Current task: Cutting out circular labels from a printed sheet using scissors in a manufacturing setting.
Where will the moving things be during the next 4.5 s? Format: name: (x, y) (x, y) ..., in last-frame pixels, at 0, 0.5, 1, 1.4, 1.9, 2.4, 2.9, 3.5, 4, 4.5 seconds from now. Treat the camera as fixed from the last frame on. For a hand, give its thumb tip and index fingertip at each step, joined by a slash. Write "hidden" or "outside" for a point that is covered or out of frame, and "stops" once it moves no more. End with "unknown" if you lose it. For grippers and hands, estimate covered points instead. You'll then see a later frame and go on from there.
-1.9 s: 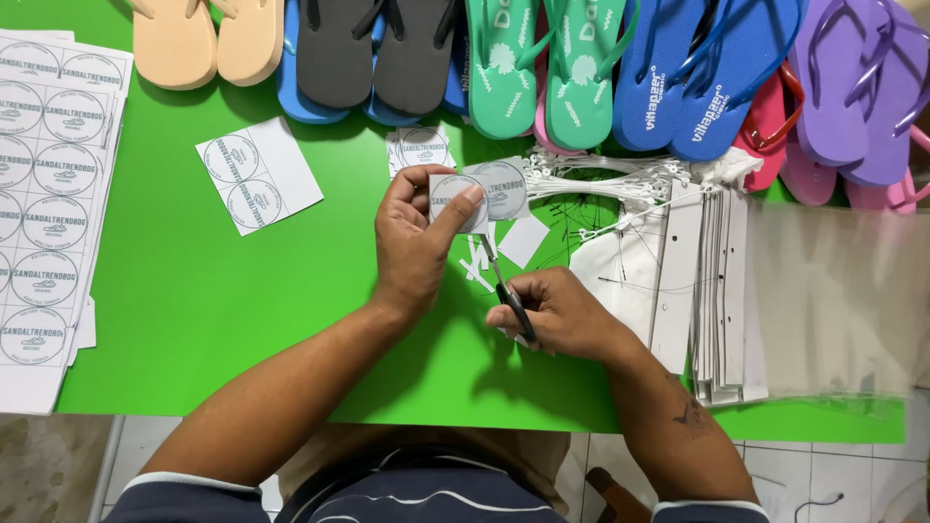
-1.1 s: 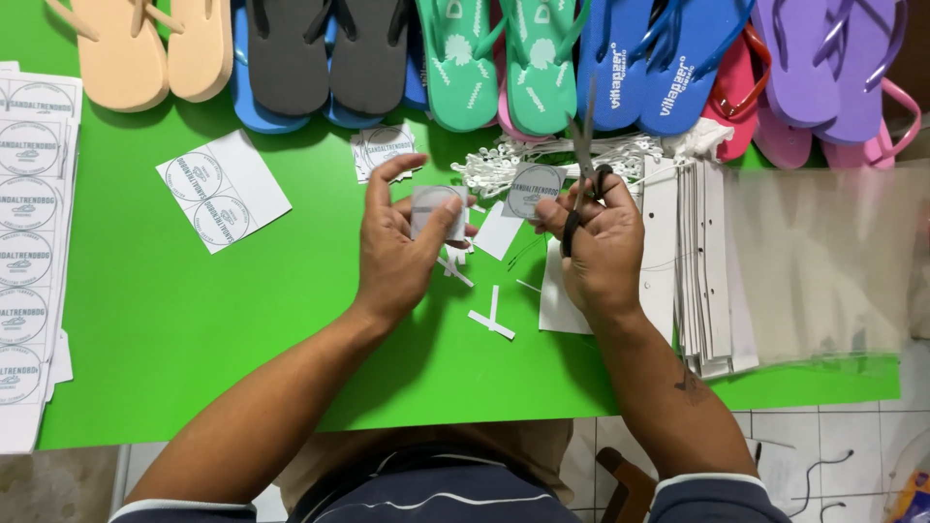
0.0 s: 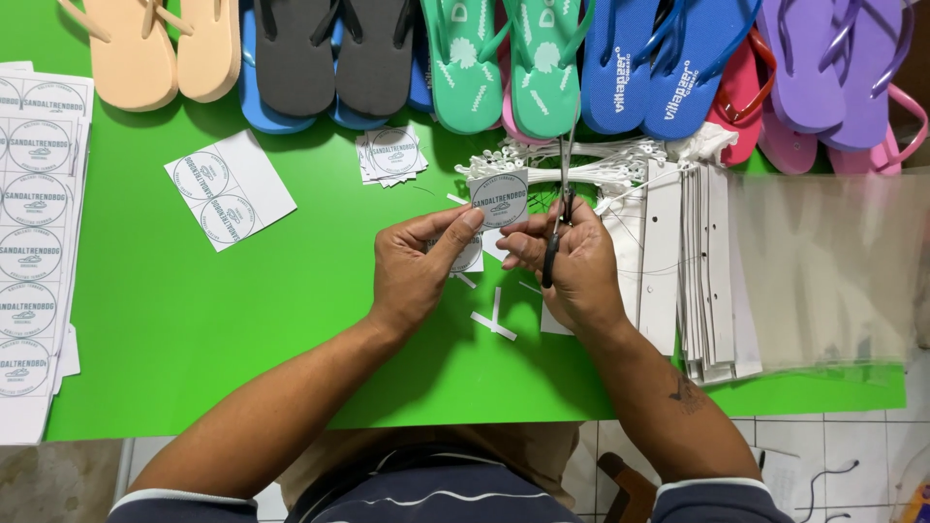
black-handled scissors: (562, 200) (544, 216) (550, 212) (576, 211) (585, 208) (588, 205) (587, 198) (594, 199) (584, 200) (578, 197)
square paper label with round logo: (498, 199) (509, 208) (497, 202) (448, 161) (400, 146) (384, 155) stops
square paper label with round logo: (462, 251) (469, 260) (454, 243) (494, 222) (503, 219) (508, 214) (508, 214) (505, 222) (496, 213) (473, 196)
left hand: (484, 214)/(481, 202) (491, 224)/(488, 210) (479, 210)/(480, 199) (425, 168)/(421, 166) (386, 141)/(376, 158) (393, 139)/(348, 118) (497, 223)/(484, 232) (495, 226)/(481, 231) (500, 227)/(488, 228) (477, 205)/(470, 213)
right hand: (511, 234)/(548, 215) (487, 256)/(529, 226) (495, 246)/(534, 222) (516, 225)/(559, 210) (524, 221)/(569, 208) (530, 225)/(576, 209) (531, 211)/(569, 203) (539, 211)/(576, 198) (525, 220)/(564, 206) (524, 219)/(545, 197)

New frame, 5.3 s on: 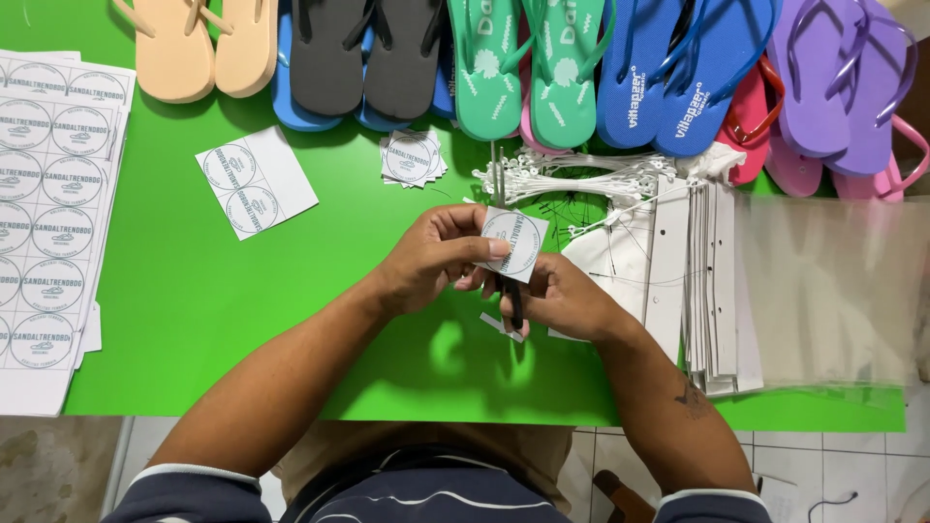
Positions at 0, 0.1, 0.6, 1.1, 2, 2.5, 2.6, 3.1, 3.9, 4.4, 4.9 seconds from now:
black-handled scissors: (507, 279) (506, 279) (596, 218) (594, 218) (509, 259) (507, 258) stops
square paper label with round logo: (511, 243) (509, 240) (512, 226) (511, 222) (464, 178) (467, 183) (466, 182) stops
left hand: (503, 248)/(493, 248) (503, 244)/(492, 245) (509, 235)/(496, 236) (512, 228)/(500, 236) (466, 185)/(454, 196) stops
right hand: (488, 305)/(491, 302) (479, 298)/(483, 292) (520, 239)/(544, 216) (521, 234)/(543, 216) (492, 285)/(493, 303) (491, 283)/(497, 307) (491, 284)/(499, 306) (488, 284)/(498, 306) (486, 282)/(498, 308) stops

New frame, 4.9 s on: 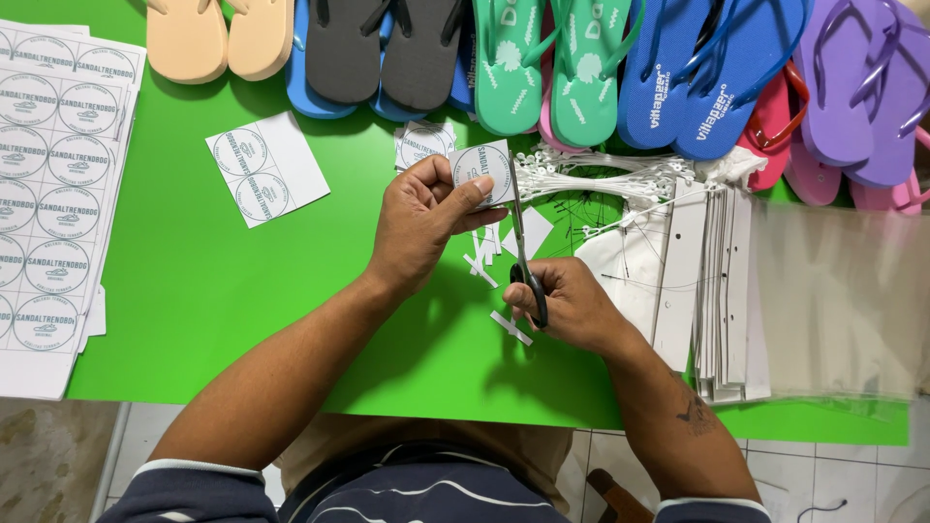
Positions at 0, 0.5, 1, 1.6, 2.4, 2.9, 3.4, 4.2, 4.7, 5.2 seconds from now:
black-handled scissors: (522, 251) (573, 227) (630, 224) (653, 216) (525, 260) (520, 259) stops
square paper label with round logo: (481, 174) (489, 171) (506, 192) (511, 205) (482, 172) stops
left hand: (486, 180)/(471, 190) (493, 181)/(476, 193) (511, 208)/(494, 206) (515, 216)/(500, 224) (482, 180)/(469, 193) (489, 179)/(474, 193) stops
right hand: (499, 285)/(514, 314) (565, 245)/(532, 272) (545, 240)/(568, 220) (615, 211)/(589, 206) (508, 295)/(503, 308) (501, 295)/(503, 310) (500, 292)/(505, 309) (498, 292)/(508, 312) stops

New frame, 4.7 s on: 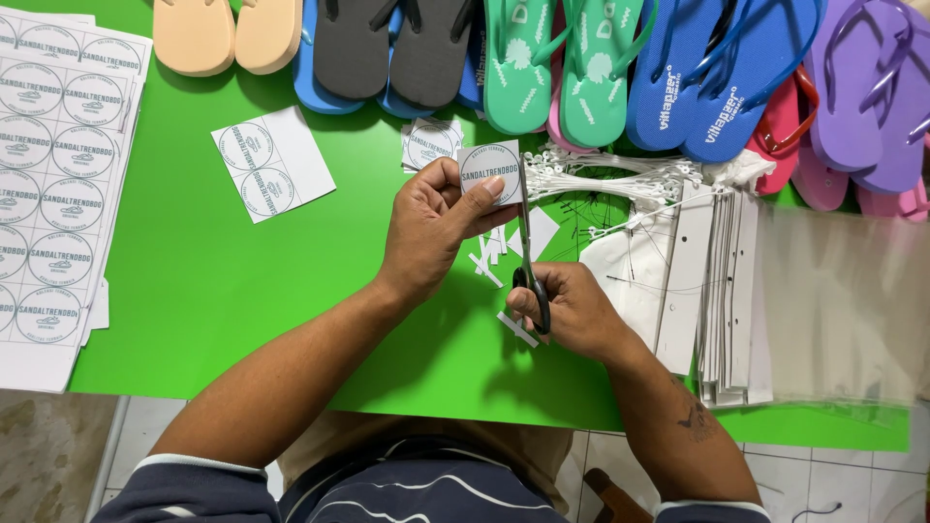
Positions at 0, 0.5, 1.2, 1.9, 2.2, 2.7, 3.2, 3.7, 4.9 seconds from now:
black-handled scissors: (526, 254) (526, 253) (521, 261) (521, 261) (521, 261) (522, 260) (553, 240) (638, 234) (522, 263)
square paper label with round logo: (490, 173) (488, 173) (478, 186) (481, 185) (482, 188) (483, 191) (485, 192) (505, 214) (485, 181)
left hand: (500, 178)/(484, 190) (501, 176)/(485, 187) (495, 173)/(489, 181) (498, 172)/(492, 180) (501, 174)/(492, 184) (501, 177)/(494, 186) (504, 179)/(498, 191) (525, 212)/(514, 213) (495, 173)/(484, 193)
right hand: (505, 291)/(519, 313) (503, 290)/(520, 314) (499, 298)/(517, 317) (498, 298)/(518, 317) (499, 297)/(517, 317) (499, 296)/(517, 316) (522, 268)/(526, 291) (542, 247)/(576, 222) (500, 297)/(504, 313)

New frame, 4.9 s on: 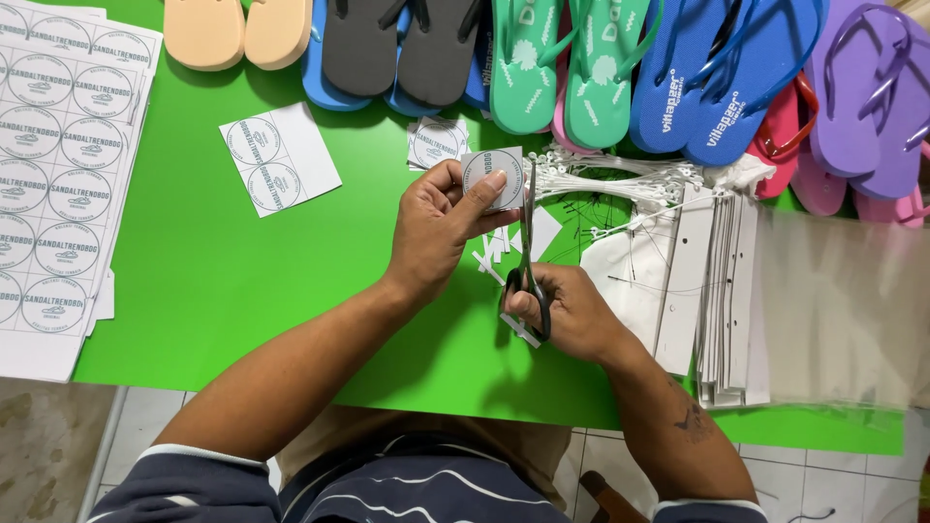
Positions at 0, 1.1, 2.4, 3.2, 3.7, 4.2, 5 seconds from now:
black-handled scissors: (526, 261) (529, 258) (573, 234) (645, 235) (624, 213) (617, 212) (588, 231)
square paper label with round logo: (493, 179) (500, 189) (497, 186) (531, 239) (451, 147) (442, 154) (438, 143)
left hand: (502, 172)/(491, 191) (508, 181)/(495, 200) (504, 178)/(494, 193) (530, 253)/(530, 247) (450, 134)/(444, 124) (439, 141)/(414, 122) (582, 336)/(587, 221)
right hand: (505, 294)/(508, 310) (506, 286)/(513, 308) (553, 249)/(536, 279) (549, 237)/(590, 217) (557, 231)/(593, 218) (554, 229)/(591, 216) (538, 264)/(544, 271)

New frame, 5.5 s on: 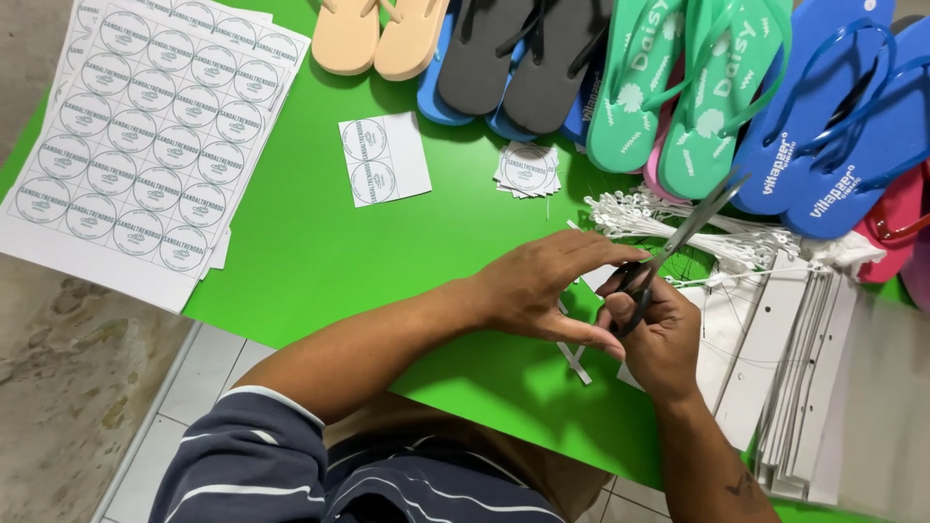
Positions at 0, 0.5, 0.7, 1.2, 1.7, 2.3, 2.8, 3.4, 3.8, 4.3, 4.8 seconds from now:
black-handled scissors: (654, 263) (669, 266) (666, 263) (667, 265) (716, 286) (706, 241) (713, 239) (774, 280) (707, 259) (655, 274) (653, 272)
paper piece with two round logos: (385, 158) (385, 158) (388, 157) (416, 170) (600, 227) (615, 234) (622, 234) (635, 195) (733, 71) (710, 117) (709, 159)
left hand: (618, 354)/(641, 258) (409, 175)/(378, 129) (393, 179)/(343, 109) (401, 188)/(401, 149) (611, 236)/(597, 226) (607, 247)/(591, 244) (605, 245)/(593, 246) (619, 210)/(605, 214) (700, 104)/(691, 103) (693, 126)/(684, 125) (688, 164)/(680, 167)
right hand: (610, 293)/(605, 291) (631, 286)/(618, 283) (627, 286)/(614, 284) (620, 284)/(614, 280) (612, 285)/(663, 254) (657, 258)/(699, 250) (665, 258)/(710, 249) (719, 276)/(670, 255) (647, 278)/(629, 288) (640, 309)/(596, 306) (632, 300)/(609, 313)

